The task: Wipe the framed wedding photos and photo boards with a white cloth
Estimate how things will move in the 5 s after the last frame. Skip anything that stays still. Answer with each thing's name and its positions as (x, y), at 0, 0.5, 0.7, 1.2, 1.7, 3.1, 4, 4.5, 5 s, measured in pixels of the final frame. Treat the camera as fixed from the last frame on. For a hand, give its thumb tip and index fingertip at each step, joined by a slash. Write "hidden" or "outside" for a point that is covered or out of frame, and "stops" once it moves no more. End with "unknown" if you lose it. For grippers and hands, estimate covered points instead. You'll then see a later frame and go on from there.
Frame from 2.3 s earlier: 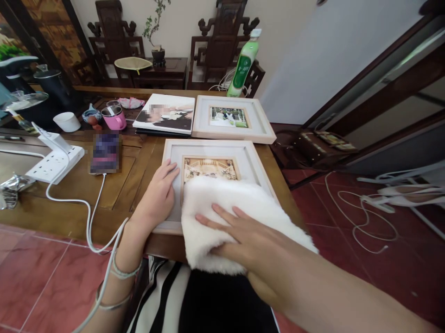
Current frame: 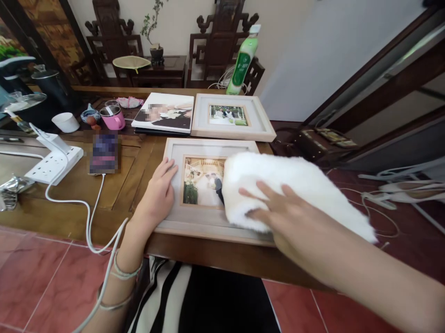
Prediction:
white fluffy cloth: (289, 192) (252, 151) (261, 171) (261, 171) (271, 202) (230, 153) (230, 166) (216, 184) (265, 180)
left hand: (169, 182)/(181, 167) (168, 184)/(182, 169) (168, 184)/(180, 168) (167, 186)/(182, 170) (168, 184)/(181, 169) (170, 182)/(181, 168) (172, 180)/(179, 166) (176, 175)/(174, 152) (167, 178)/(167, 154)
right hand: (280, 226)/(245, 219) (260, 177)/(236, 170) (258, 202)/(232, 193) (254, 201)/(226, 186) (259, 241)/(223, 228) (227, 181)/(199, 171) (225, 197)/(194, 183) (211, 216)/(183, 214) (296, 222)/(258, 213)

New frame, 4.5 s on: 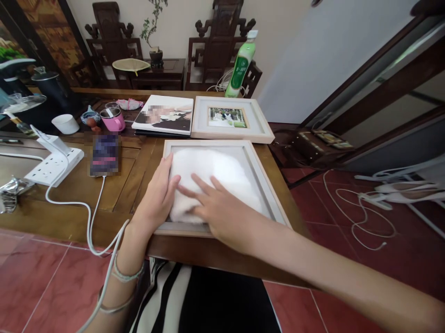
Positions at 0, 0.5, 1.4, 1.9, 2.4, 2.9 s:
white fluffy cloth: (216, 185) (264, 181) (260, 215) (246, 222) stops
light wooden frame with golden-toned wedding photo: (214, 184) (214, 184) (183, 143) (246, 111) (249, 87) (239, 96)
left hand: (178, 177)/(175, 154) (169, 180)/(169, 156) (134, 169)/(141, 165) (195, 110)/(194, 111) (218, 93)/(211, 88) (210, 103)/(204, 98)
right hand: (213, 217)/(185, 215) (296, 223)/(258, 214) (313, 263)/(295, 263) (357, 119)/(341, 98) unknown

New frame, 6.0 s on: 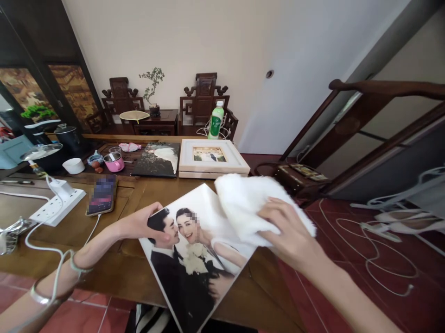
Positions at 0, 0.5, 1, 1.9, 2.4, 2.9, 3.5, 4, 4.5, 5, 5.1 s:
white fluffy cloth: (261, 205) (244, 220) (235, 228) (227, 197) (234, 251) (228, 204) (230, 222) (229, 219) (228, 228) (225, 205) (231, 225)
white photo board with bride and groom close-up: (195, 252) (197, 235) (196, 233) (191, 230) stops
left hand: (171, 239)/(164, 221) (173, 224)/(166, 201) (169, 225)/(164, 203) (166, 231)/(168, 210) (165, 228)/(166, 217) (162, 229)/(164, 216) (165, 229)/(165, 215) stops
right hand: (259, 227)/(259, 238) (253, 246)/(231, 242) (248, 251)/(221, 242) (220, 221)/(200, 214) (224, 275)/(209, 287) (218, 230)/(200, 225) (226, 250)/(209, 250) (225, 245)/(208, 247) (226, 255)/(211, 261) (222, 234)/(202, 229) (226, 255)/(207, 256)

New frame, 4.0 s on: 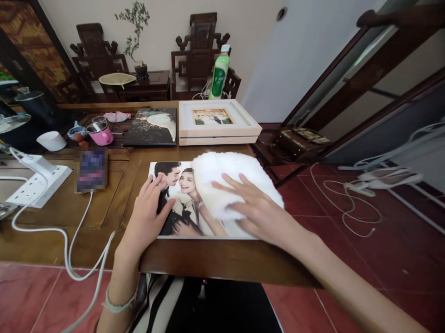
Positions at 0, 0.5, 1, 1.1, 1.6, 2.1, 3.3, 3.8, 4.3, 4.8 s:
white fluffy cloth: (235, 185) (235, 195) (230, 173) (236, 192) (234, 192) (232, 181) (243, 219) (226, 170) (231, 225) (212, 166)
left hand: (172, 200)/(170, 184) (173, 200)/(172, 184) (172, 200)/(170, 184) (172, 200)/(170, 184) (172, 200)/(170, 184) (172, 200)/(170, 184) (170, 200)/(169, 183) (170, 200)/(168, 183) (168, 200)/(166, 183) (167, 199)/(161, 177)
right hand: (245, 210)/(224, 215) (247, 220)/(230, 229) (239, 198)/(215, 196) (248, 221)/(224, 224) (245, 216)/(225, 222) (238, 204)/(214, 204) (258, 253)/(239, 264) (237, 195)/(211, 194) (239, 259)/(221, 267) (207, 188)/(188, 182)

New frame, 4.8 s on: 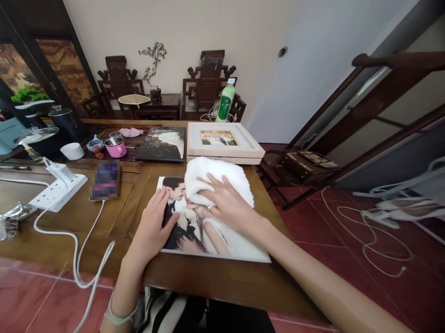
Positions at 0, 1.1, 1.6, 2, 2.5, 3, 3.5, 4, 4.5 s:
white fluffy cloth: (219, 185) (215, 190) (218, 202) (214, 190) (227, 209) (208, 220) (239, 199) (218, 242) (205, 188)
left hand: (176, 212)/(172, 191) (168, 210)/(171, 191) (165, 210)/(171, 191) (165, 210)/(171, 191) (167, 210)/(172, 193) (167, 208)/(169, 191) (169, 210)/(170, 192) (172, 211)/(172, 192) (175, 213)/(177, 196)
right hand: (213, 205)/(196, 198) (209, 216)/(191, 208) (222, 242)/(196, 234) (209, 214)/(190, 206) (231, 238)/(204, 231) (208, 255)/(188, 254) (229, 220)/(214, 210) (229, 281)/(204, 280) (200, 204)/(182, 196)

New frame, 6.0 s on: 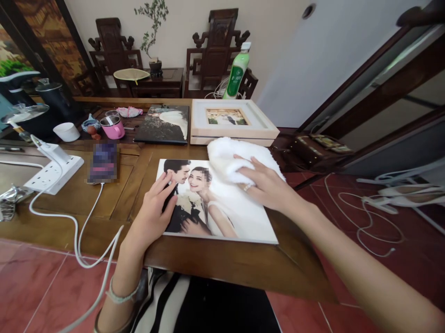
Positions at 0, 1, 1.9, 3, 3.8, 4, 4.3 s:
white fluffy cloth: (243, 164) (247, 175) (262, 204) (253, 188) (266, 229) (249, 180) (246, 166)
right hand: (245, 182)/(230, 179) (250, 200)/(235, 198) (273, 241)/(251, 242) (257, 216)/(237, 213) (281, 268)/(269, 280) (256, 205)/(238, 203) (245, 186)/(229, 182)

